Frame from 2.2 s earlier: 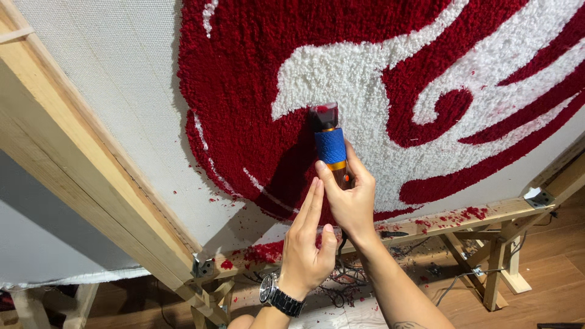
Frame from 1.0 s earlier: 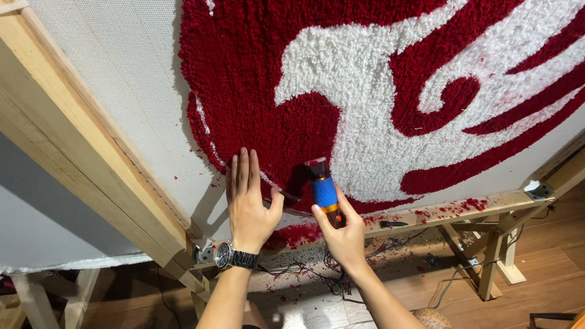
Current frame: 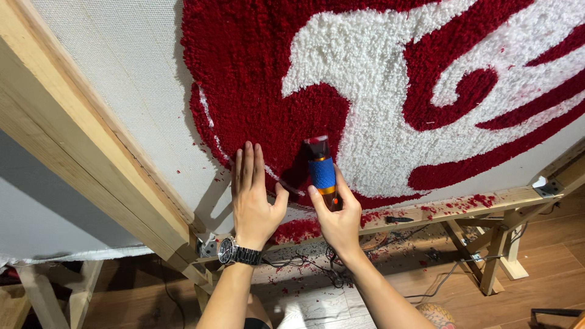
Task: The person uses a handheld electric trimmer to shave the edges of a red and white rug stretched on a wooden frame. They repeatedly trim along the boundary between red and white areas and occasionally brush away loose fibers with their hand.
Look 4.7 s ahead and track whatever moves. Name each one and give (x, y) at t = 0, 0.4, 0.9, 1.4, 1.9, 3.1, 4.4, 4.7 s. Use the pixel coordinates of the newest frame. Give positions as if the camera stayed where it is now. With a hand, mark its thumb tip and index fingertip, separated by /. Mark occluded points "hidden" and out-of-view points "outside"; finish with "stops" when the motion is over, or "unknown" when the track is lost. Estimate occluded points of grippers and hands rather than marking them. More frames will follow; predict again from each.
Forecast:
electric trimmer with blue grip: (322, 173) (322, 164) (322, 154) (323, 140) (336, 144) (320, 191) (318, 167) (319, 161)
right hand: (312, 186)/(333, 164) (311, 178)/(333, 155) (310, 170)/(332, 146) (313, 157)/(334, 132) (323, 165)/(345, 134) (309, 205)/(329, 184) (308, 181)/(330, 158) (309, 175)/(330, 152)

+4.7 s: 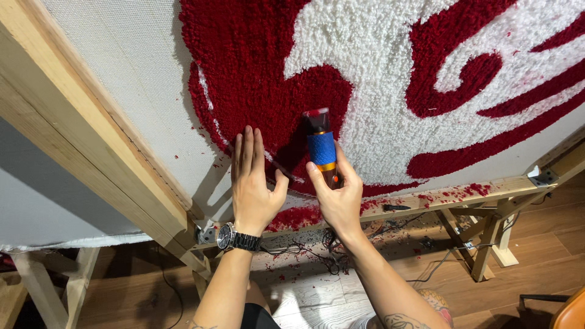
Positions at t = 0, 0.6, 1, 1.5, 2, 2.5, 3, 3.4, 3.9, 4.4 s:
electric trimmer with blue grip: (322, 148) (325, 127) (335, 113) (337, 186) (334, 181) (329, 174) (322, 167) (317, 163) (306, 193) (305, 185)
right hand: (311, 163)/(333, 139) (315, 146)/(336, 120) (321, 136)/(349, 103) (329, 202)/(346, 175) (325, 198)/(343, 172) (319, 192)/(336, 167) (313, 185)/(330, 157) (308, 181)/(326, 152) (294, 208)/(312, 183) (293, 201)/(311, 179)

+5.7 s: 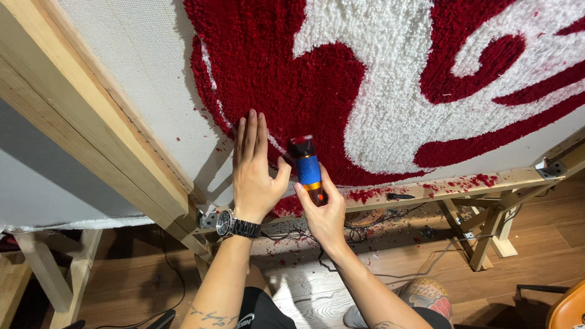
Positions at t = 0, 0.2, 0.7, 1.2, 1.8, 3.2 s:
electric trimmer with blue grip: (308, 170) (307, 165) (307, 156) (306, 163) (308, 151) (308, 151)
right hand: (294, 186)/(315, 162) (294, 180)/(314, 157) (295, 170)/(316, 145) (293, 178)/(315, 152) (295, 167)/(317, 142) (294, 167)/(315, 140)

